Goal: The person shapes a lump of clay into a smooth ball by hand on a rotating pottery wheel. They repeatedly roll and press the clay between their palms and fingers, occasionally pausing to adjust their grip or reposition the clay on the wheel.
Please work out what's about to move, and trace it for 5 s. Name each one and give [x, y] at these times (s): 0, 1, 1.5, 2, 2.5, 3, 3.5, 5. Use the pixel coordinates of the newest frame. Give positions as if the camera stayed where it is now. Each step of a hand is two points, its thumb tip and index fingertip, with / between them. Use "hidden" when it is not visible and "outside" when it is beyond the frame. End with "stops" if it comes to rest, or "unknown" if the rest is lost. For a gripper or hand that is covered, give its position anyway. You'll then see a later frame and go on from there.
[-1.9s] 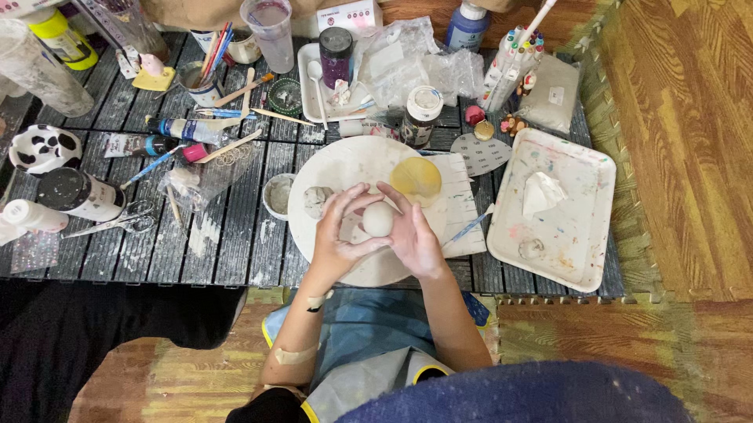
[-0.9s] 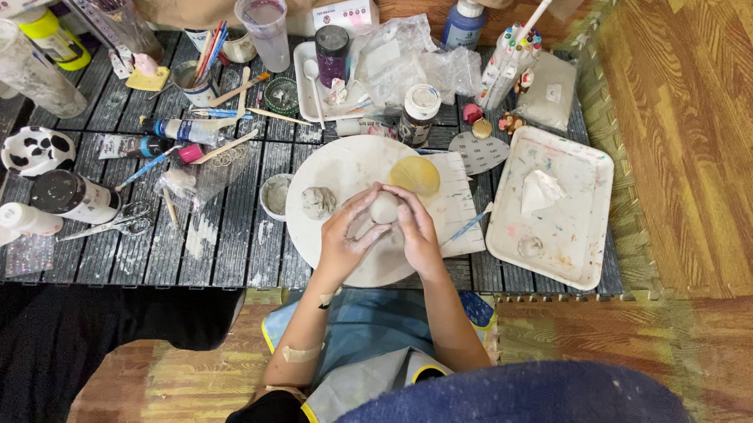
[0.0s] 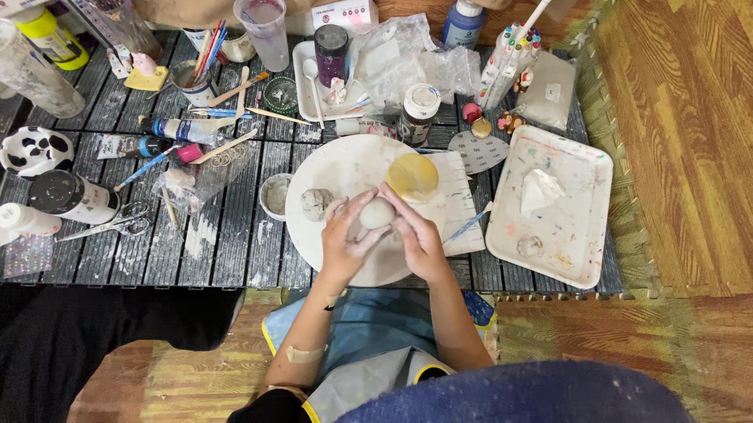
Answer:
smooth grey clay ball: [376, 215] [335, 211] [351, 213] [272, 202] [270, 203] [296, 193] [368, 150] [349, 149]
rough grey clay lump: [316, 203] [316, 203] [316, 203] [298, 208] [309, 242] [366, 256] stops
round yellow sponge: [412, 176] [412, 176] [412, 176] [412, 176] [378, 156] [325, 171] stops
left hand: [389, 231]/[372, 194] [335, 223]/[311, 202] [350, 227]/[342, 207] [287, 213]/[243, 192] [283, 211]/[237, 192] [314, 204]/[271, 169] [382, 171]/[371, 133] [359, 162]/[344, 132]
right hand: [397, 221]/[390, 190] [342, 223]/[335, 184] [372, 193]/[354, 183] [304, 211]/[292, 181] [312, 245]/[314, 231] [324, 214]/[321, 166] [387, 141]/[371, 127] [376, 146]/[367, 134]

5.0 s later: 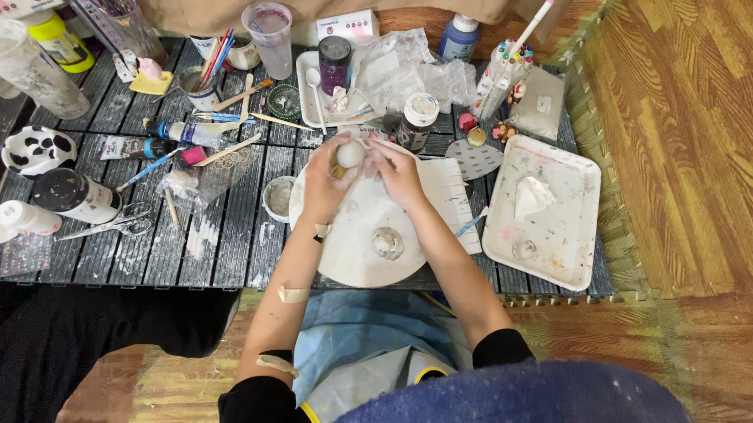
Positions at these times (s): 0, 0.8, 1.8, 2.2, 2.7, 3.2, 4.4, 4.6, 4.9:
smooth grey clay ball: [349, 154] [347, 154] [360, 116] [375, 124] [377, 125] [384, 132] stops
left hand: [359, 167]/[345, 137] [361, 163]/[343, 139] [375, 121]/[353, 97] [382, 138]/[368, 108] [386, 142]/[367, 105] [379, 146]/[381, 111] [390, 153]/[383, 111] [398, 157]/[387, 112] [392, 152]/[389, 116]
right hand: [375, 153]/[366, 140] [379, 250]/[363, 225] [396, 117]/[379, 106] [375, 132]/[381, 107] [397, 124]/[387, 107] [385, 134]/[390, 117] [396, 127]/[389, 112] [411, 121]/[390, 115] [398, 126]/[389, 117]

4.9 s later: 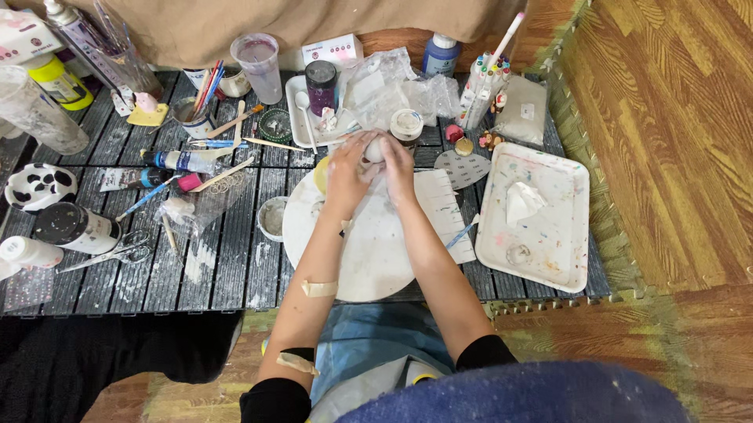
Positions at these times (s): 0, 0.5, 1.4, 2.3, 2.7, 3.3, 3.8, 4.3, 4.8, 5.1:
smooth grey clay ball: [374, 149] [354, 141] [347, 147] [369, 147] [369, 149] [369, 147] [369, 146] [374, 148] stops
left hand: [381, 166]/[374, 133] [369, 150]/[345, 126] [364, 154]/[341, 130] [372, 162]/[364, 130] [372, 165]/[367, 129] [371, 167]/[362, 118] [371, 166]/[358, 119] [379, 165]/[372, 130] [378, 169]/[372, 130] [381, 168]/[376, 135]
right hand: [385, 142]/[377, 134] [380, 144]/[371, 138] [384, 140]/[372, 131] [387, 140]/[365, 144] [391, 142]/[367, 144] [388, 143]/[366, 146] [388, 144]/[369, 148] [397, 142]/[363, 144] [395, 141]/[362, 141] [399, 143]/[369, 141]

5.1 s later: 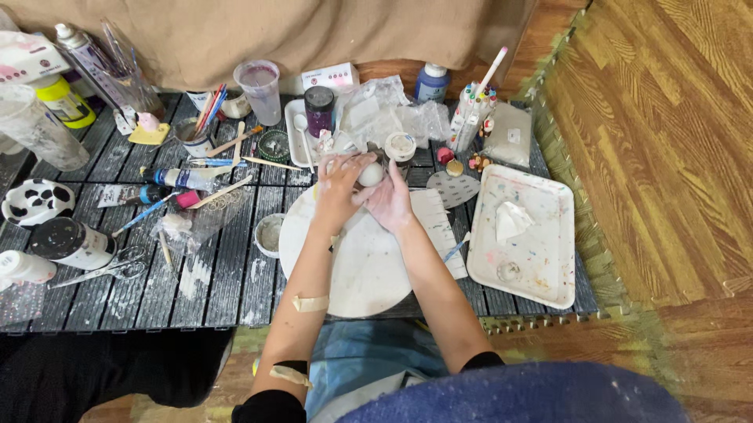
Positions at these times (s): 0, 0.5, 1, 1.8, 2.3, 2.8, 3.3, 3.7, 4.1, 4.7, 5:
left hand: [378, 187]/[374, 156] [377, 191]/[376, 159] [375, 184]/[368, 153] [376, 187]/[363, 148] [372, 191]/[371, 158] [376, 192]/[371, 160] [377, 193]/[373, 155] [375, 190]/[366, 152] [378, 189]/[371, 158] [384, 192]/[358, 145] [381, 192]/[368, 147]
right hand: [395, 164]/[366, 162] [386, 168]/[378, 161] [388, 165]/[365, 166] [368, 179]/[376, 155] [390, 166]/[376, 159] [384, 168]/[376, 159] [390, 167]/[377, 163] [371, 176]/[371, 159] [384, 170]/[374, 161] [383, 172]/[362, 166] [393, 171]/[360, 172]

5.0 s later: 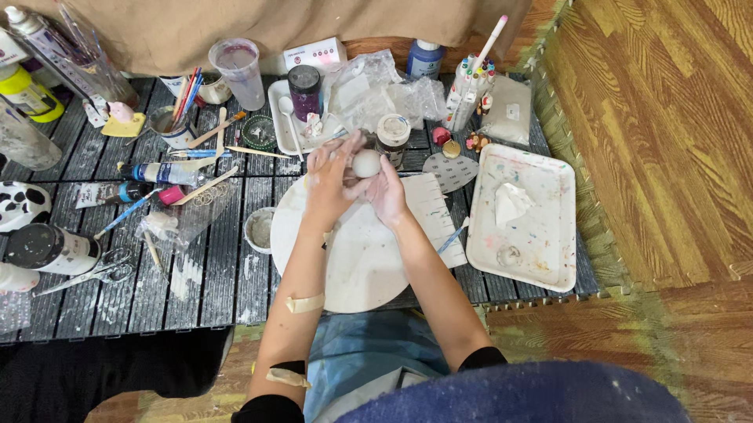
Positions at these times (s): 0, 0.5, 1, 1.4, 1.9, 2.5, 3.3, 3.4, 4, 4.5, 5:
smooth grey clay ball: [366, 163] [367, 168] [369, 168] [373, 163] [374, 168] [367, 161] [365, 169] [365, 169] [373, 167] [370, 172] [373, 179]
left hand: [373, 181]/[356, 135] [372, 185]/[354, 136] [373, 186]/[358, 147] [371, 180]/[364, 149] [371, 186]/[371, 148] [374, 177]/[366, 141] [375, 183]/[363, 138] [375, 183]/[364, 139] [379, 186]/[367, 152] [376, 189]/[372, 158] [374, 197]/[374, 162]
right hand: [384, 158]/[350, 160] [387, 159]/[356, 157] [386, 160]/[357, 157] [393, 157]/[357, 155] [395, 155]/[361, 153] [388, 154]/[357, 155] [386, 153]/[351, 157] [383, 155]/[355, 154] [393, 153]/[362, 156] [384, 158]/[369, 147] [385, 158]/[369, 159]

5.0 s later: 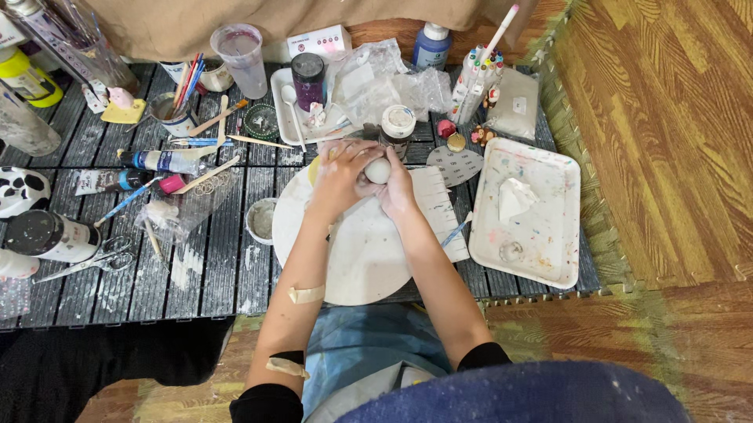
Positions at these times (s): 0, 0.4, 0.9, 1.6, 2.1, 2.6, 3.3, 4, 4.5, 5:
smooth grey clay ball: [378, 170] [380, 173] [369, 156] [367, 158] [368, 163] [367, 148] [373, 153] stops
left hand: [379, 189]/[380, 153] [377, 194]/[382, 155] [369, 172]/[362, 141] [378, 176]/[361, 127] [384, 178]/[370, 131] [368, 169]/[364, 133] [370, 174]/[374, 139] [374, 174]/[370, 134] [375, 172]/[366, 136] [383, 174]/[373, 134]
right hand: [390, 149]/[374, 150] [396, 143]/[376, 142] [393, 143]/[358, 150] [387, 144]/[354, 150] [386, 145]/[359, 148] [364, 163]/[383, 128] [368, 157]/[378, 128] [373, 155]/[378, 131] [373, 155]/[378, 132] [394, 148]/[374, 134]

